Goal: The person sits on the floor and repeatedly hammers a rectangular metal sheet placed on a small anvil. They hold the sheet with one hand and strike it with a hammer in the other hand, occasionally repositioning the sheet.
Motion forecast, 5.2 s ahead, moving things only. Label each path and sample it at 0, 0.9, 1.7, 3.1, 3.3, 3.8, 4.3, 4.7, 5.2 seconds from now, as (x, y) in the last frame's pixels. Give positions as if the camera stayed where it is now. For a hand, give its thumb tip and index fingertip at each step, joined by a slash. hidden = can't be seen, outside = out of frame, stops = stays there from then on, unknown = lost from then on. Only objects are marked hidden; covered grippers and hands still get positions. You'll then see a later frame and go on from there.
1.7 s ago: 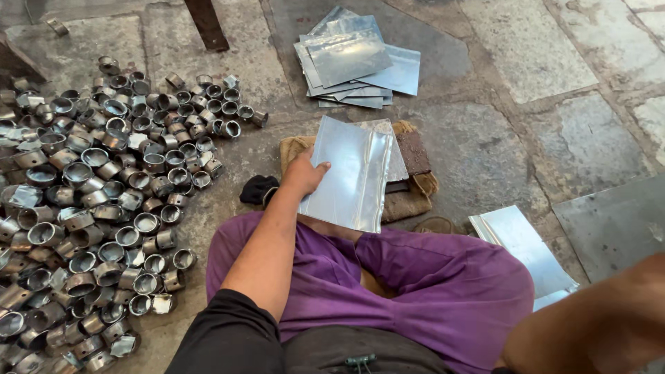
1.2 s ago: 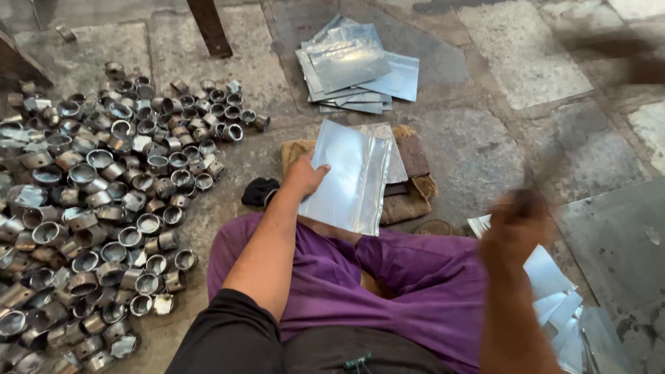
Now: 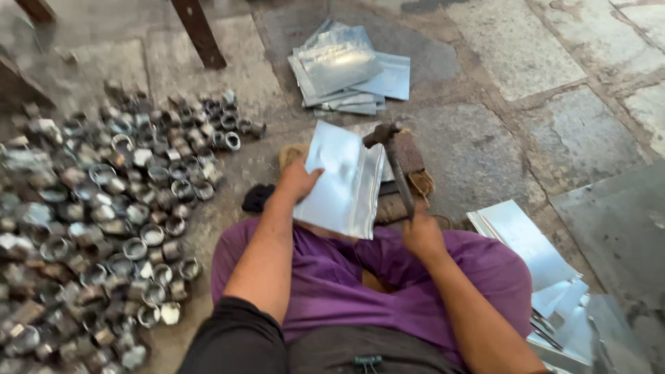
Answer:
rectangular metal sheet: (341, 179) (338, 189) (338, 191) (340, 192) (338, 193) (333, 191) (319, 155) (322, 150) (322, 147)
hammer: (395, 164) (393, 160) (422, 136) (432, 153) (395, 158) (382, 164) (419, 144) (433, 193) (472, 163)
left hand: (323, 173)/(309, 157) (321, 177)/(305, 153) (320, 176)/(307, 153) (320, 177)/(312, 155) (318, 176)/(310, 162) (314, 176)/(305, 162) (296, 154)/(288, 153) (301, 151)/(288, 147) (300, 148)/(290, 143)
right hand: (406, 221)/(419, 208) (408, 212)/(416, 200) (421, 189)/(428, 182) (426, 199)/(435, 189) (411, 205)/(420, 187) (404, 206)/(407, 197) (410, 194)/(409, 195) (412, 202)/(416, 194) (450, 190)/(458, 174)

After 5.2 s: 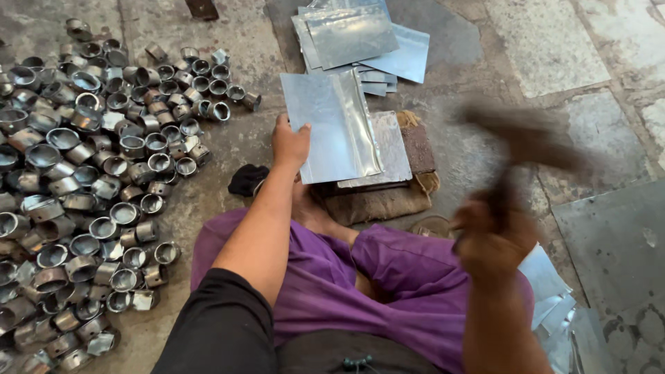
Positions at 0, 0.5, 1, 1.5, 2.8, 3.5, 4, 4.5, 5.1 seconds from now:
rectangular metal sheet: (330, 126) (335, 127) (334, 129) (337, 131) (344, 138) (349, 138) (348, 141) (349, 144) (348, 147)
hammer: (509, 171) (424, 160) (386, 178) (412, 183) (386, 184) (403, 162) (385, 183) (544, 226) (597, 241)
left hand: (307, 126)/(296, 119) (310, 125)/(299, 118) (311, 125)/(301, 118) (312, 128)/(303, 121) (319, 130)/(313, 126) (320, 132)/(315, 127) stops
right hand: (478, 200)/(490, 181) (415, 192)/(426, 176) (396, 203)/(403, 186) (402, 201)/(409, 191) (402, 207)/(410, 194) (411, 202)/(423, 183) (392, 208)/(397, 193) (477, 222)/(492, 198) (522, 231)/(536, 201)

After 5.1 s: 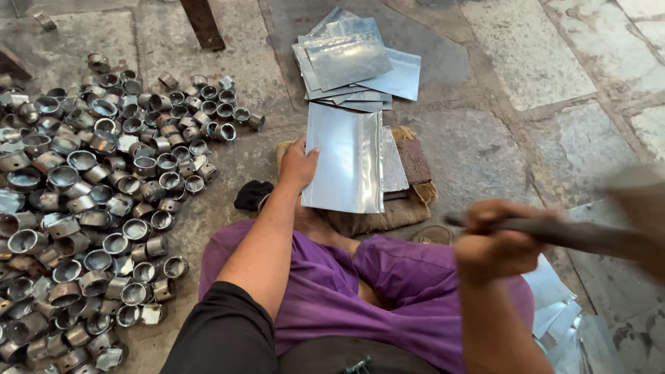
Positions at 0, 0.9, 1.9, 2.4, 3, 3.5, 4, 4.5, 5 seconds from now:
rectangular metal sheet: (344, 158) (341, 160) (344, 165) (343, 167) (343, 170) (340, 172) stops
hammer: (582, 237) (405, 154) (533, 212) (581, 172) (577, 128) (453, 124) (395, 160) (418, 164) (492, 136)
left hand: (317, 149)/(314, 140) (316, 149)/(310, 144) (319, 155)/(312, 136) (319, 155)/(308, 135) (320, 160)/(315, 141) stops
right hand: (511, 231)/(524, 202) (404, 194)/(415, 183) (456, 206)/(460, 194) (489, 202)/(512, 174) (501, 182)/(519, 160) (445, 176)/(460, 153) (403, 197)/(413, 176) (410, 193)/(417, 174) (449, 172)/(458, 160)

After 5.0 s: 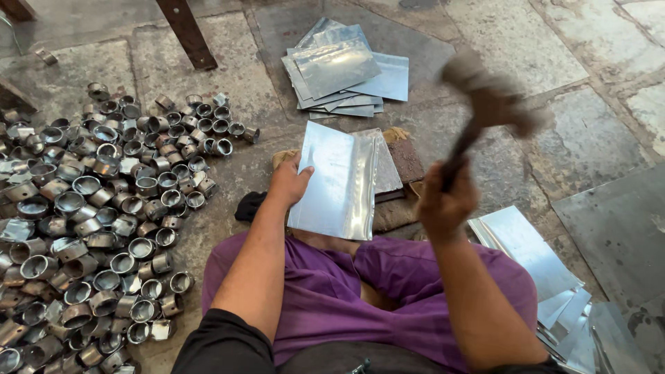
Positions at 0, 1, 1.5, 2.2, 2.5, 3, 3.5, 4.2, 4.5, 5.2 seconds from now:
rectangular metal sheet: (335, 181) (334, 187) (346, 145) (345, 176) (331, 160) (329, 150) (327, 147) (332, 153) stops
hammer: (473, 130) (408, 169) (423, 193) (418, 193) (425, 195) (560, 203) (516, 183) (579, 218) (411, 163) (432, 153)
left hand: (311, 168)/(305, 152) (310, 168)/(308, 162) (315, 149)/(318, 152) (322, 176)/(309, 185) (318, 162)/(301, 170) (319, 153)/(296, 155) (318, 154)/(298, 154) (320, 157)/(298, 155) (319, 154)/(296, 153) (320, 160)/(306, 161)
right hand: (434, 168)/(442, 156) (410, 197)/(415, 192) (417, 204)/(417, 208) (416, 196)/(412, 200) (418, 206)/(420, 203) (495, 220)/(491, 216) (476, 216)/(488, 194) (491, 228)/(512, 207) (414, 201)/(425, 177) (430, 198)/(448, 172)

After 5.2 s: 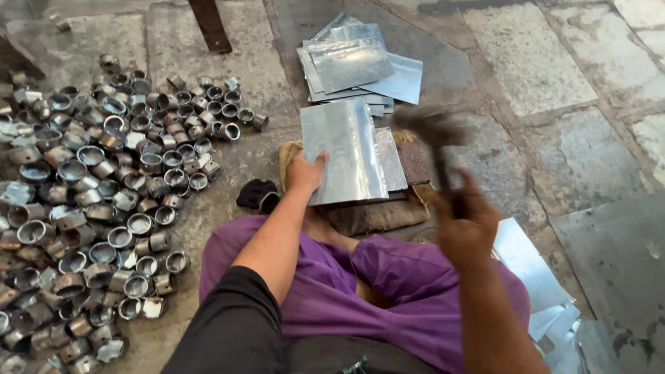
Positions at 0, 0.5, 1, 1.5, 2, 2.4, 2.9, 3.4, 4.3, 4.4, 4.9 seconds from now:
rectangular metal sheet: (344, 152) (344, 154) (346, 165) (346, 173) (347, 176) (346, 175) (351, 184) (351, 191) stops
hammer: (437, 156) (392, 181) (468, 206) (623, 244) (503, 148) (408, 176) (430, 189) (600, 248) (409, 168) (457, 133) (404, 163)
left hand: (327, 157)/(313, 157) (327, 159)/(305, 153) (329, 166)/(309, 155) (328, 168)/(304, 157) (332, 169)/(308, 155) (329, 166)/(308, 153) (335, 167)/(303, 150) (335, 172)/(309, 157) (338, 179)/(304, 157) stops
right hand: (432, 198)/(452, 175) (397, 210)/(404, 192) (440, 217)/(447, 200) (533, 239)/(576, 210) (474, 196)/(492, 170) (407, 203)/(415, 188) (426, 214)/(439, 194) (513, 237)/(544, 213) (415, 196)/(421, 183) (449, 184)/(460, 166) (411, 191)/(422, 171)

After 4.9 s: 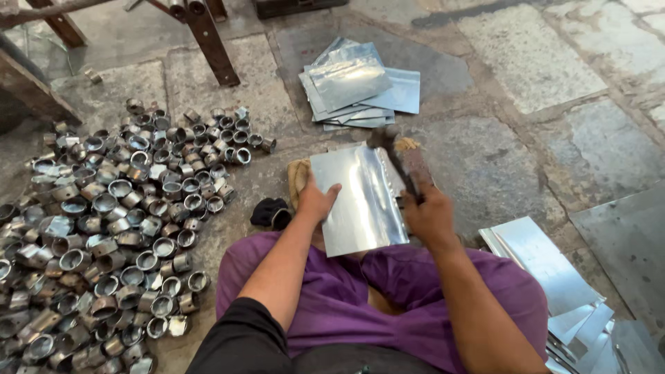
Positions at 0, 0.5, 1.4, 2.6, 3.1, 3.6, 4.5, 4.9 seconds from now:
rectangular metal sheet: (357, 198) (359, 200) (360, 204) (353, 195) (353, 198) (352, 188) stops
hammer: (397, 163) (391, 163) (417, 124) (417, 104) (402, 148) (382, 167) (483, 143) (403, 170)
left hand: (339, 186)/(312, 169) (340, 188)/(308, 170) (340, 188)/(311, 174) (335, 176)/(313, 161) (333, 173)/(311, 160) (330, 170)/(310, 158) (323, 167)/(313, 164) (321, 169)/(309, 169)
right hand: (407, 190)/(415, 169) (404, 180)/(408, 165) (404, 162)/(413, 144) (416, 139)/(426, 119) (406, 173)/(413, 162) (401, 185)/(404, 166) (447, 181)/(464, 157) (405, 196)/(414, 176)

